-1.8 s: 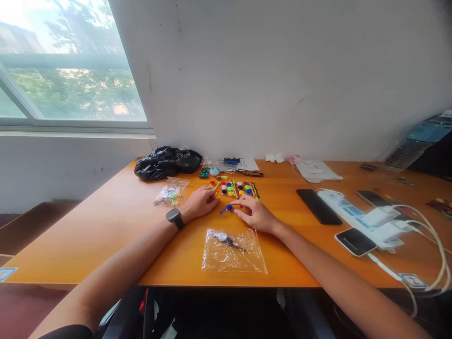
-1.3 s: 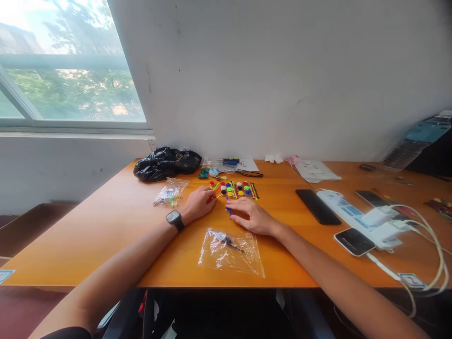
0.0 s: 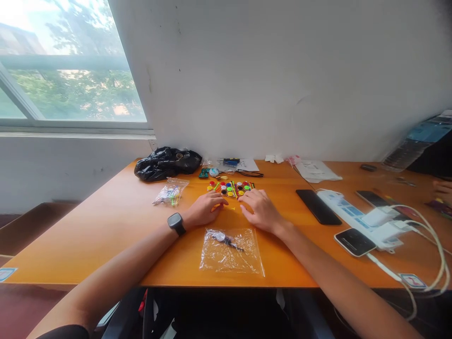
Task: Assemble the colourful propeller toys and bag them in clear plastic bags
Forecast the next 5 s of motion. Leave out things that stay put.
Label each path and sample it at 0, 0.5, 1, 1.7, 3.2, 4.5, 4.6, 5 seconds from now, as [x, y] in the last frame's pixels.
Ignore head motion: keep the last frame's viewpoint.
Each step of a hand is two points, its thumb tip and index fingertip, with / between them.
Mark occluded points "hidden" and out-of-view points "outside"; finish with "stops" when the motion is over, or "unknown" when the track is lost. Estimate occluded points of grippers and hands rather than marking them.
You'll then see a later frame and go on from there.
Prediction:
left hand: [222, 206]/[229, 207] [219, 203]/[227, 203] [230, 209]/[230, 204] [234, 214]/[239, 206] [233, 213]/[237, 204] [210, 193]/[210, 186] [211, 193]/[211, 186] [214, 194]/[207, 192]
right hand: [243, 207]/[239, 205] [240, 207]/[238, 210] [236, 211]/[232, 214] [236, 210]/[232, 212] [236, 211]/[236, 214] stops

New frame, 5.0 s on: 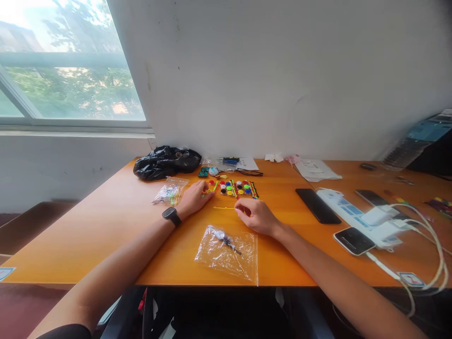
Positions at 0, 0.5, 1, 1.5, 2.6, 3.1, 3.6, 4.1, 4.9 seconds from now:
yellow propeller stick: [225, 208] [224, 211] [228, 207] [230, 206] [254, 199] [255, 199] [255, 200] hidden hidden
yellow round toy hub: [208, 189] [219, 195] hidden hidden hidden hidden hidden hidden hidden
left hand: [213, 193]/[207, 191] [224, 198]/[221, 194] [232, 209]/[233, 203] [230, 209]/[232, 207] [227, 194]/[226, 194] [228, 195]/[228, 195] [255, 194]/[255, 194] [263, 205]/[268, 205] [291, 254]/[336, 247]
right hand: [238, 211]/[238, 214] [237, 212]/[236, 215] [238, 206]/[236, 208] [237, 206]/[235, 208] [263, 179]/[258, 196] [245, 197]/[256, 204] [260, 164]/[261, 167] [264, 169]/[266, 174] [268, 170]/[269, 175]

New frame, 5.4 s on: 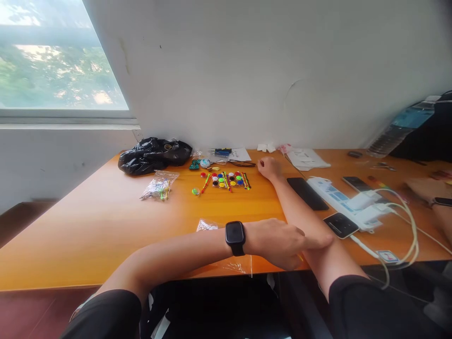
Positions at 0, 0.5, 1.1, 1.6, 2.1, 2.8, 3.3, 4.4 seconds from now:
blue propeller toy: hidden hidden hidden hidden hidden [264, 176] hidden [255, 163]
left hand: [297, 256]/[334, 242] [290, 250]/[328, 235] [286, 243]/[326, 241] [287, 240]/[326, 235] [286, 238]/[325, 236] [268, 183]/[278, 177] [235, 139]/[233, 139] [246, 169]/[236, 177]
right hand: [260, 161]/[261, 166] [261, 161]/[263, 166] [261, 162]/[262, 167] [262, 162]/[262, 167] [261, 162]/[262, 167] [264, 142]/[265, 151] [231, 133]/[228, 146] [253, 156]/[254, 156]

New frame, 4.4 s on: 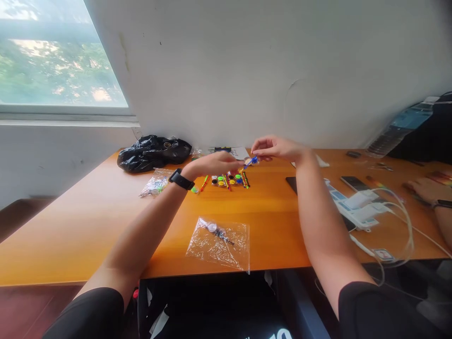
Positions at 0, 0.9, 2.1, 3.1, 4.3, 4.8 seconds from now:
clear plastic bag containing a white and black toy: [220, 244] [229, 239] [222, 193] [222, 175] [224, 169] [246, 196]
blue propeller toy: [254, 161] [263, 169] [239, 171] [247, 157] [233, 168] [243, 192]
yellow propeller stick: [245, 168] [256, 175] [241, 176] [243, 158] hidden [243, 183]
yellow round toy hub: [246, 168] [256, 171] hidden [242, 156] hidden hidden
left hand: [245, 167]/[236, 176] [232, 261]/[241, 219] [230, 181]/[232, 177] [233, 155]/[230, 159] [221, 136]/[218, 148] [210, 131]/[219, 142]
right hand: [252, 155]/[253, 155] [259, 166]/[257, 163] [238, 170]/[238, 168] [239, 149]/[247, 148] [234, 157]/[238, 157] [236, 172]/[240, 172]

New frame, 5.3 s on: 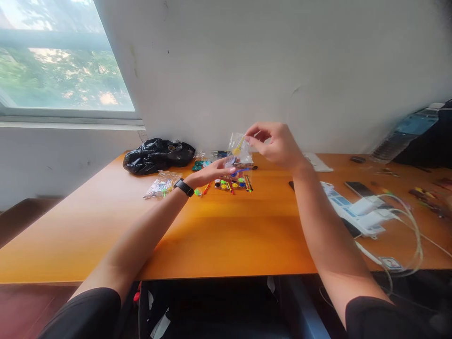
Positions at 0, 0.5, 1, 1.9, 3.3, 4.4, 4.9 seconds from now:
clear plastic bag containing a white and black toy: [240, 153] [237, 148] [229, 167] [231, 172] [233, 231] stops
blue propeller toy: [234, 170] [229, 172] [234, 180] [233, 181] [232, 247] stops
yellow propeller stick: [238, 148] [238, 130] [220, 157] [222, 172] hidden hidden hidden
green round toy hub: [197, 192] [197, 192] [197, 192] hidden hidden hidden [205, 173]
yellow round toy hub: [237, 151] [229, 156] [222, 161] [223, 176] hidden hidden hidden
green propeller stick: [206, 186] [206, 186] [206, 186] [206, 186] [206, 186] hidden [215, 169]
left hand: [238, 167]/[242, 162] [239, 183]/[246, 170] [235, 187]/[242, 178] [236, 187]/[244, 179] [207, 180]/[202, 182] [204, 182]/[203, 183] [215, 171]/[212, 175]
right hand: [244, 139]/[246, 142] [243, 139]/[244, 139] [242, 151]/[242, 151] [236, 162]/[238, 161] [227, 195]/[228, 192] [230, 196]/[229, 192] [222, 173]/[214, 164]

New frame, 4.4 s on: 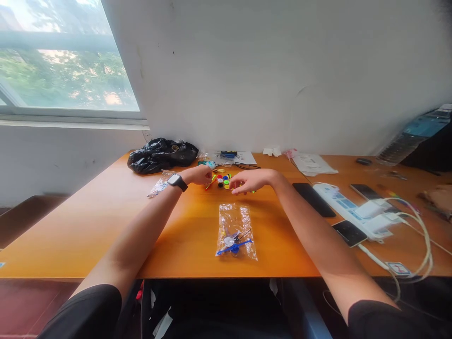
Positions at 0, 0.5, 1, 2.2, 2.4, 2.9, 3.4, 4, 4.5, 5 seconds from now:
green round toy hub: hidden [209, 173] [215, 167] [221, 172] [220, 172] [220, 171] [225, 164] [232, 154] [228, 165] [220, 166]
green propeller stick: hidden [219, 170] [218, 170] [217, 172] [217, 173] [215, 174] [222, 165] [230, 154] [232, 161] [225, 164]
left hand: [207, 182]/[206, 184] [218, 171]/[215, 175] [222, 160]/[219, 167] [226, 168]/[220, 173] [226, 167]/[218, 173] [226, 166]/[216, 172] [232, 168]/[227, 170] [234, 158]/[228, 160] [228, 165]/[229, 163] [222, 164]/[221, 162]
right hand: [233, 197]/[232, 193] [225, 174]/[218, 165] [224, 171]/[223, 170] [224, 173]/[226, 175] [225, 174]/[227, 175] [224, 173]/[226, 174] [226, 168]/[230, 170] [235, 157]/[235, 157] [236, 158]/[232, 158] [237, 142]/[238, 167]

